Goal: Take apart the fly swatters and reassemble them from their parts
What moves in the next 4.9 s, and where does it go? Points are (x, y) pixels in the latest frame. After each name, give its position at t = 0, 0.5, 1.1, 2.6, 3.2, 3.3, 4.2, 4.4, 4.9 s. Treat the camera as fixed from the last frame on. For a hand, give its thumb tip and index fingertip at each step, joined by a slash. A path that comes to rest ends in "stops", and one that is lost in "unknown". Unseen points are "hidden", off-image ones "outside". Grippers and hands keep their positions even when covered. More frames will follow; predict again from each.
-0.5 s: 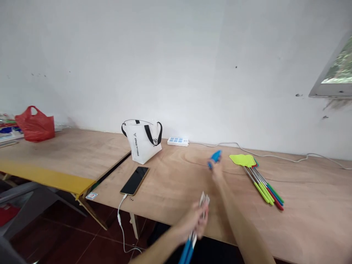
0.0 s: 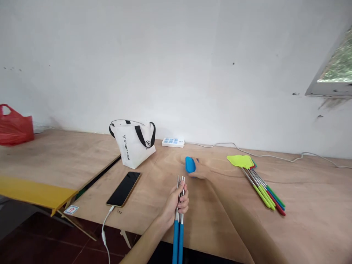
stack of blue swatter heads: (190, 164) (170, 153) (171, 161) (176, 166) (167, 162) (166, 163) (166, 163) (166, 159) (166, 156)
bunch of metal rods: (180, 199) (167, 203) (168, 207) (204, 163) (201, 162) (204, 164) (208, 167) stops
bunch of blue handle grips: (178, 243) (167, 231) (168, 244) (209, 182) (209, 176) (212, 176) (215, 179) stops
left hand: (187, 181)/(185, 191) (171, 185)/(170, 195) (171, 187)/(173, 197) (179, 173)/(182, 163) (179, 163)/(173, 160) (179, 162)/(169, 160) (176, 161)/(168, 158) (176, 157)/(168, 156) (175, 155)/(168, 151)
right hand: (188, 176)/(190, 158) (168, 161)/(173, 151) (175, 172)/(168, 155) (206, 174)/(205, 178) (208, 176)/(207, 175) (211, 177)/(210, 175) (215, 181)/(214, 173) stops

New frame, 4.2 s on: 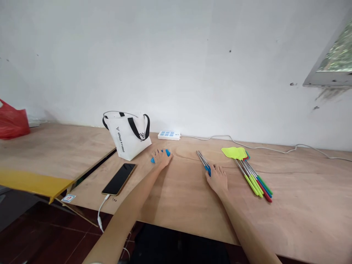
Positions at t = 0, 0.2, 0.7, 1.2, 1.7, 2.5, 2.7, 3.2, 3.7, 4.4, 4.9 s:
bunch of blue handle grips: (208, 170) (208, 170) (208, 170) (208, 169) (208, 169) (208, 169) (208, 170) (208, 169) (208, 169) (211, 166) (199, 173)
left hand: (171, 153)/(164, 150) (172, 150)/(164, 148) (170, 147)/(164, 144) (170, 152)/(164, 148) (170, 153)/(166, 146) (169, 150)/(170, 146) (170, 148)/(171, 144) (171, 147)/(170, 144) (163, 146)/(162, 142) (196, 158)/(193, 154) (203, 160)/(206, 159)
right hand: (208, 172)/(208, 165) (208, 172)/(208, 165) (208, 171)/(208, 164) (208, 171)/(209, 164) (208, 171)/(208, 164) (208, 171)/(208, 164) (208, 171)/(208, 164) (208, 171)/(207, 164) (208, 171)/(207, 164) (208, 167)/(205, 163) (194, 170)/(193, 162)

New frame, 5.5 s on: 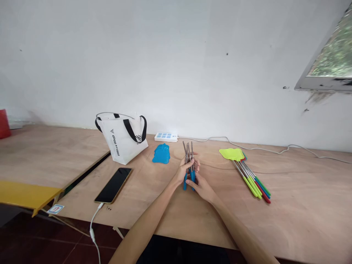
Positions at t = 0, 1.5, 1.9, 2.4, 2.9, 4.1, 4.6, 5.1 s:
bunch of metal rods: (189, 158) (182, 159) (187, 166) (195, 167) (195, 168) (184, 164) (176, 159) (175, 156)
bunch of blue handle grips: (190, 178) (192, 184) (192, 190) (199, 192) (196, 196) (189, 201) (192, 211) (209, 182)
single blue handle grip: hidden hidden hidden hidden hidden hidden (182, 187) (173, 183)
left hand: (195, 160)/(197, 154) (187, 150)/(186, 158) (193, 155)/(190, 162) (201, 158)/(198, 163) (200, 158)/(197, 163) (189, 157)/(192, 161) (178, 146)/(180, 150) (181, 156)/(182, 159)
right hand: (187, 180)/(186, 174) (187, 177)/(185, 183) (188, 180)/(186, 187) (195, 182)/(191, 190) (193, 188)/(190, 195) (187, 195)/(183, 198) (190, 208)/(183, 207) (203, 184)/(205, 186)

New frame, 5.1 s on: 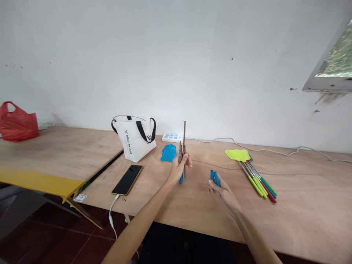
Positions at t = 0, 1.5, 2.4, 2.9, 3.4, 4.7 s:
bunch of metal rods: (183, 154) (178, 160) (179, 161) (183, 167) (160, 153) (172, 163)
bunch of blue handle grips: (215, 178) (197, 171) (200, 177) stops
single blue handle grip: (181, 178) (179, 177) (186, 178) (190, 188) (202, 204) (198, 192)
single blue handle grip: hidden (182, 175) (188, 179) (192, 181) (171, 166) (167, 211)
left hand: (188, 154)/(189, 157) (185, 160)/(186, 156) (183, 154)/(184, 155) (183, 152)/(185, 162) (163, 141)/(163, 149) (167, 152)/(169, 157)
right hand: (209, 180)/(211, 183) (191, 169)/(190, 170) (185, 175)/(185, 180) (188, 181)/(188, 190) (200, 207)/(202, 219) (204, 198)/(209, 213)

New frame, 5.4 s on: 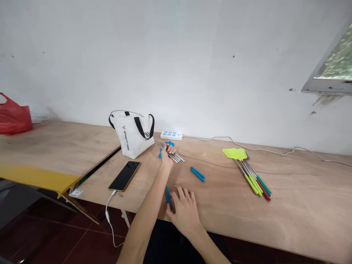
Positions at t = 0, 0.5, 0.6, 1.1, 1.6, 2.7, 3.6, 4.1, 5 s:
bunch of metal rods: (169, 152) (168, 167) (173, 168) (184, 160) (179, 156) (183, 158) stops
bunch of blue handle grips: (198, 174) (198, 174) (195, 173) (197, 168) (201, 168) (200, 171) (202, 171) (199, 170) (196, 167)
left hand: (166, 141)/(168, 146) (175, 159)/(173, 158) (180, 160)/(178, 157) (188, 157)/(186, 145) (190, 158)/(188, 153) (187, 161)/(183, 159) (199, 172)/(200, 168) (196, 169)/(197, 166) (196, 173)/(196, 168)
right hand: (169, 203)/(170, 197) (193, 186)/(190, 186) (195, 182)/(192, 177) (200, 173)/(195, 166) (206, 168)/(202, 161) (200, 173)/(196, 165) (211, 170)/(206, 167) (208, 179)/(200, 172) (200, 175)/(195, 167)

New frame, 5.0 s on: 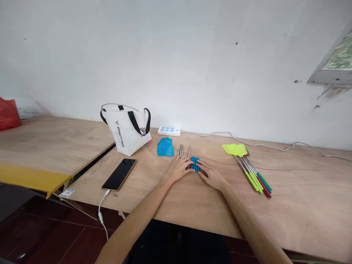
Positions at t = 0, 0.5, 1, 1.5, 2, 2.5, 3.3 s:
bunch of metal rods: (183, 153) (183, 153) (182, 154) (178, 154) (173, 162) stops
bunch of blue handle grips: (194, 164) (194, 163) (194, 163) (194, 163) (197, 164) (200, 162) (207, 168)
bunch of yellow-green fly swatters: (243, 166) (243, 166) (243, 166) (240, 165) (240, 166) (223, 155) (207, 183)
left hand: (195, 171)/(195, 165) (195, 169)/(193, 164) (185, 161)/(188, 160) (183, 162)/(186, 159) (201, 166)/(195, 159) (203, 167)/(199, 160) (189, 159)/(185, 150)
right hand: (199, 173)/(194, 164) (198, 171)/(196, 165) (230, 164)/(227, 158) (243, 172)/(244, 167) (240, 168)/(240, 164) (219, 157)/(217, 158) (207, 185)/(203, 192)

